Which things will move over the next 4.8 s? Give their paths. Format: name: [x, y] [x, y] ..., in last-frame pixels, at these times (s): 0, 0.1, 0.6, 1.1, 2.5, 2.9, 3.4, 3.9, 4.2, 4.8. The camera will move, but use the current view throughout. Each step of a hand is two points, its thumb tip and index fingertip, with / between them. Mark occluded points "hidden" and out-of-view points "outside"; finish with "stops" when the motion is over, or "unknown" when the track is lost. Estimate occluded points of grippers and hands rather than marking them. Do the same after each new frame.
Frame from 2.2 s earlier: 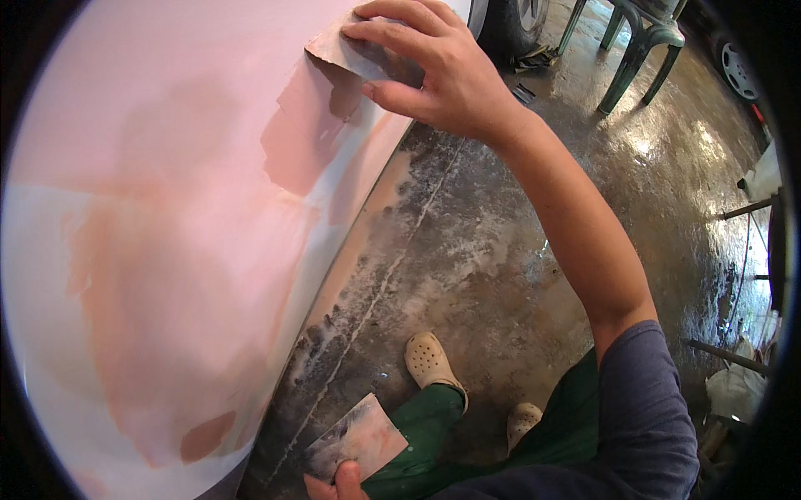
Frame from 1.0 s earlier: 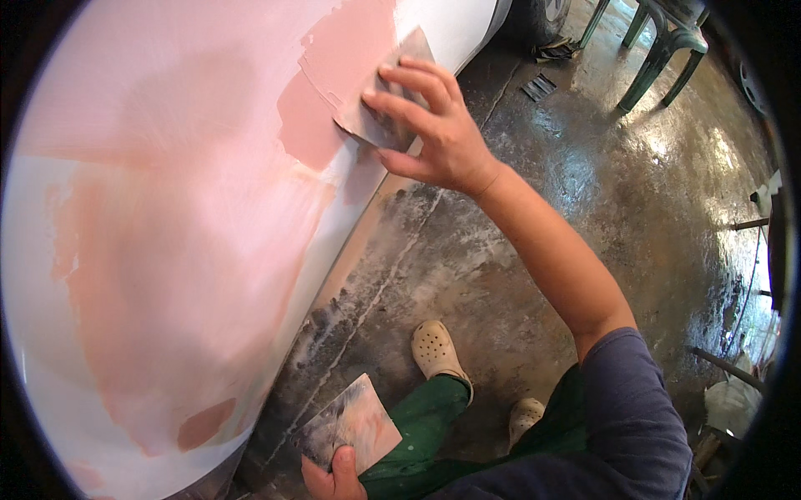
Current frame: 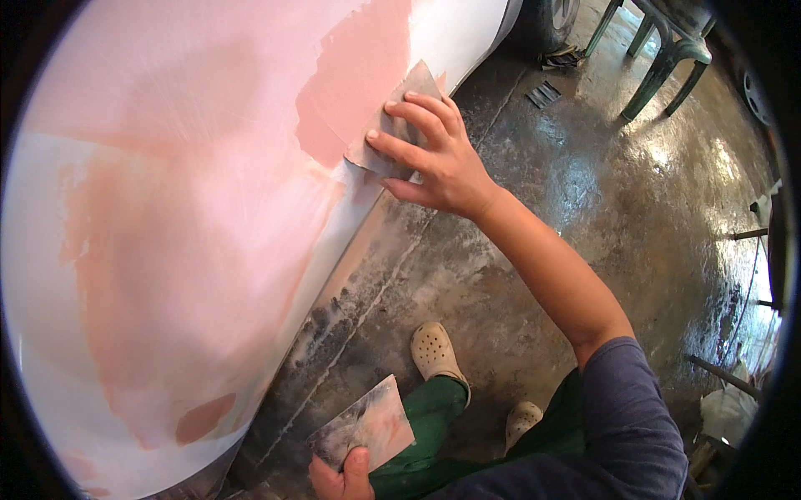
metal putty spreader with pink filler edge: [393, 125] [394, 129] [341, 114] [418, 127] [389, 117] [452, 245] [673, 261] [607, 259] [613, 250] [594, 273]
wide gray metal spreader plate with pink smears: [363, 429] [365, 431] [367, 430] [375, 434] [370, 444] [385, 423] [527, 284] [531, 245] [549, 280] [477, 274]
left hand: [356, 448]/[351, 425] [357, 449]/[354, 427] [363, 449]/[360, 431] [368, 453]/[363, 431] [367, 462]/[356, 438] [366, 450]/[349, 416] [511, 284]/[495, 235] [511, 244]/[496, 204] [533, 280]/[512, 251] [472, 289]/[453, 243]
right hand: [391, 182]/[369, 140] [397, 187]/[372, 144] [359, 188]/[313, 148] [416, 158]/[414, 108] [419, 116]/[410, 99] [472, 231]/[438, 214] [651, 311]/[679, 248] [605, 291]/[599, 264] [604, 292]/[600, 264] [577, 309]/[602, 273]

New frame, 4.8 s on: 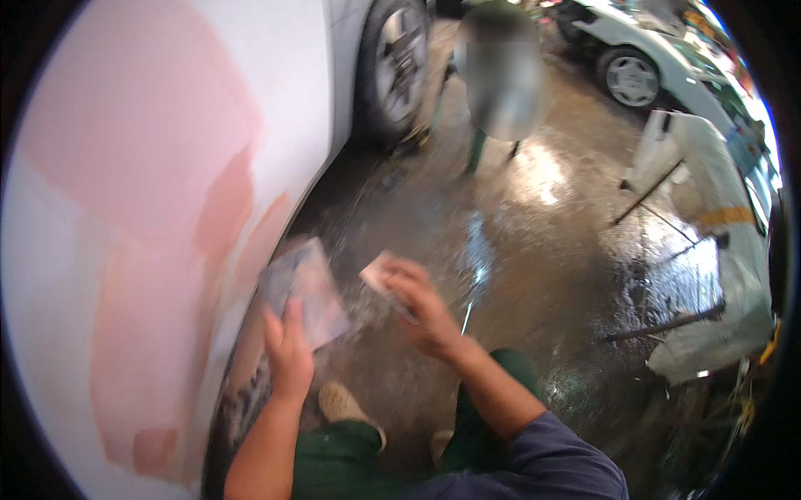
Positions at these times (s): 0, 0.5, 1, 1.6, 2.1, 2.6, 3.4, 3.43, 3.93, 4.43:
metal putty spreader with pink filler edge: [388, 285] [371, 317] [436, 271] [418, 315] [519, 247] [495, 275] [514, 292] [513, 291] [491, 279] [453, 267]
wide gray metal spreader plate with pink smears: [304, 295] [315, 303] [343, 316] [336, 314] [392, 372] [419, 387] [419, 373] [416, 371] [404, 381] [391, 392]
left hand: [297, 299]/[292, 282] [304, 298]/[301, 283] [331, 310]/[331, 295] [335, 310]/[337, 294] [391, 370]/[378, 359] [411, 393]/[401, 382] [410, 379]/[398, 373] [410, 379]/[397, 373] [394, 386]/[386, 377] [383, 399]/[371, 393]
right hand: [393, 314]/[385, 281] [383, 338]/[358, 322] [442, 264]/[445, 239] [420, 302]/[425, 268] [531, 246]/[537, 237] [501, 278]/[505, 266] [517, 282]/[520, 273] [517, 282]/[520, 272] [488, 279]/[494, 268] [463, 268]/[470, 256]

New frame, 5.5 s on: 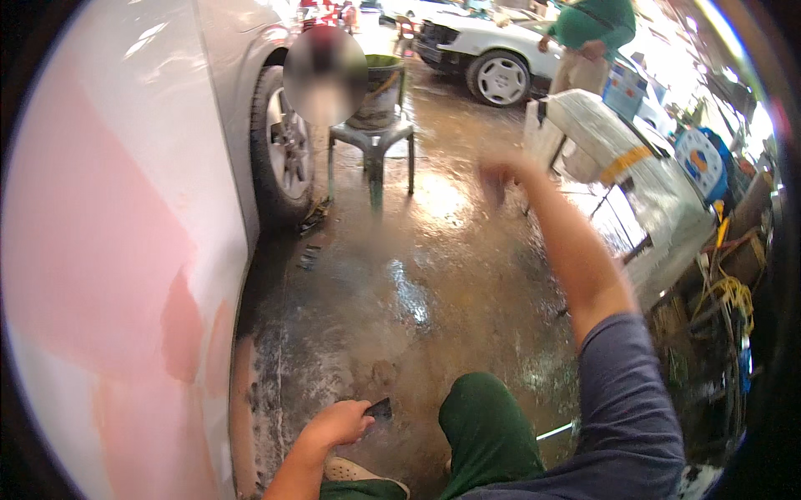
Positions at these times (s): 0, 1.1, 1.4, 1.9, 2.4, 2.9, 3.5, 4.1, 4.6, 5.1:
metal putty spreader with pink filler edge: [492, 187] [602, 257] [646, 292] hidden hidden hidden hidden hidden hidden hidden
wide gray metal spreader plate with pink smears: [377, 411] outside hidden hidden hidden hidden hidden hidden hidden hidden
left hand: [367, 422]/[359, 418] outside unknown
right hand: [476, 178]/[482, 181] [624, 430]/[620, 418] [657, 311]/[641, 290] [660, 495]/[657, 484] unknown

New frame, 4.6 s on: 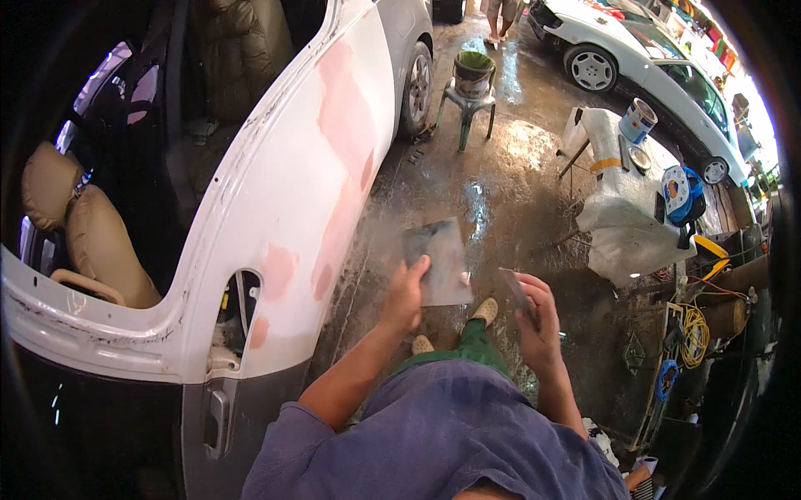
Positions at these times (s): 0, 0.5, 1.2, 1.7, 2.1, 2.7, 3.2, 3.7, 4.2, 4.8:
metal putty spreader with pink filler edge: [518, 296] [500, 302] [501, 310] [488, 287] [538, 262] [551, 212] [570, 177] [570, 103] [608, 106] [580, 107]
wide gray metal spreader plate with pink smears: [437, 262] [442, 262] [425, 280] [446, 267] [454, 200] [528, 130] [556, 112] [540, 84] [539, 87] [557, 90]
left hand: [426, 258]/[431, 250] [429, 256]/[435, 243] [418, 271]/[421, 256] [443, 250]/[442, 235] [442, 198]/[446, 185] [532, 117]/[539, 124] [553, 99]/[559, 105] [530, 66]/[536, 78] [533, 79]/[533, 82] [552, 84]/[551, 85]
right hand: [516, 316]/[517, 289] [503, 324]/[491, 300] [502, 300]/[511, 267] [483, 286]/[490, 244] [543, 248]/[540, 236] [561, 202]/[553, 190] [576, 174]/[574, 164] [579, 97]/[579, 102] [608, 111]/[616, 109] [579, 123]/[577, 99]

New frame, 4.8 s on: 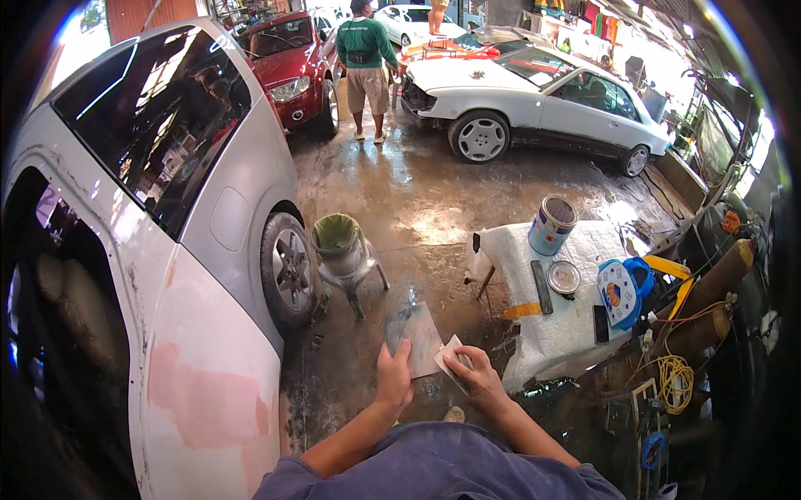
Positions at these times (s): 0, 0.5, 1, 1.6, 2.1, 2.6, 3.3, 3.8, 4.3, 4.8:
metal putty spreader with pink filler edge: [452, 361] [503, 319] [485, 348] [501, 354] [422, 317] [396, 332] [440, 316] [430, 319] [425, 320] [424, 337]
wide gray metal spreader plate with pink smears: [414, 340] [428, 329] [378, 285] [407, 368] [455, 322] [503, 321] [433, 356] [437, 347] [425, 366] [446, 334]
left hand: [404, 340]/[405, 329] [414, 321]/[419, 310] [367, 290]/[361, 275] [402, 373]/[397, 355] [430, 338]/[437, 333] [408, 343]/[409, 324] [455, 350]/[445, 315] [437, 359]/[440, 338] [438, 355]/[442, 331] [441, 360]/[445, 331]
right hand: [454, 382]/[443, 362] [508, 319]/[510, 305] [497, 331]/[486, 323] [518, 353]/[515, 348] [451, 350]/[432, 361] [521, 326]/[514, 313] [438, 373]/[432, 348] [439, 364]/[433, 344] [441, 365]/[435, 345] [449, 353]/[444, 329]

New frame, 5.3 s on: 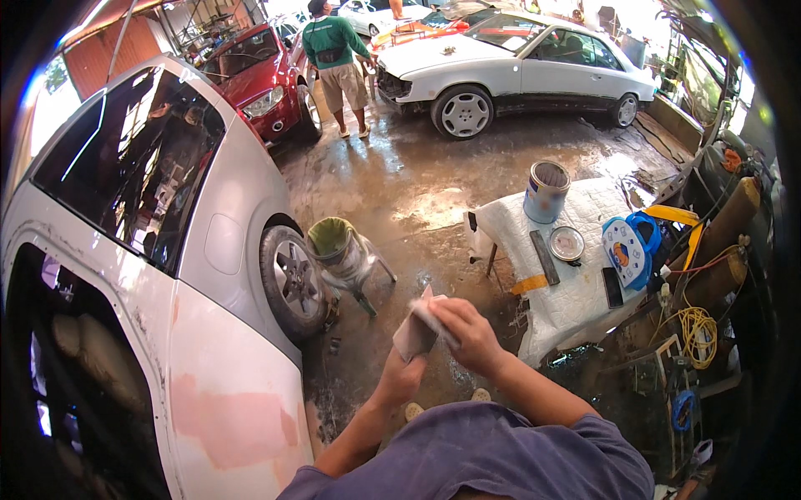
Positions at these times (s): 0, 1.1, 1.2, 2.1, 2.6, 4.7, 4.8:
metal putty spreader with pink filler edge: [412, 332] [410, 316] [423, 339] [427, 341] [408, 321] [419, 355] [413, 354]
wide gray metal spreader plate with pink smears: [434, 321] [414, 355] [438, 317] [442, 323] [419, 345] [470, 301] [471, 304]
left hand: [431, 350]/[428, 321] [430, 355]/[428, 332] [440, 349]/[431, 322] [436, 354]/[423, 317] [425, 352]/[416, 321] [414, 368]/[425, 348] [407, 361]/[420, 345]
right hand: [435, 343]/[426, 322] [424, 357]/[415, 337] [433, 338]/[428, 317] [432, 335]/[427, 312] [419, 350]/[415, 329] [465, 315]/[461, 297] [473, 315]/[468, 297]

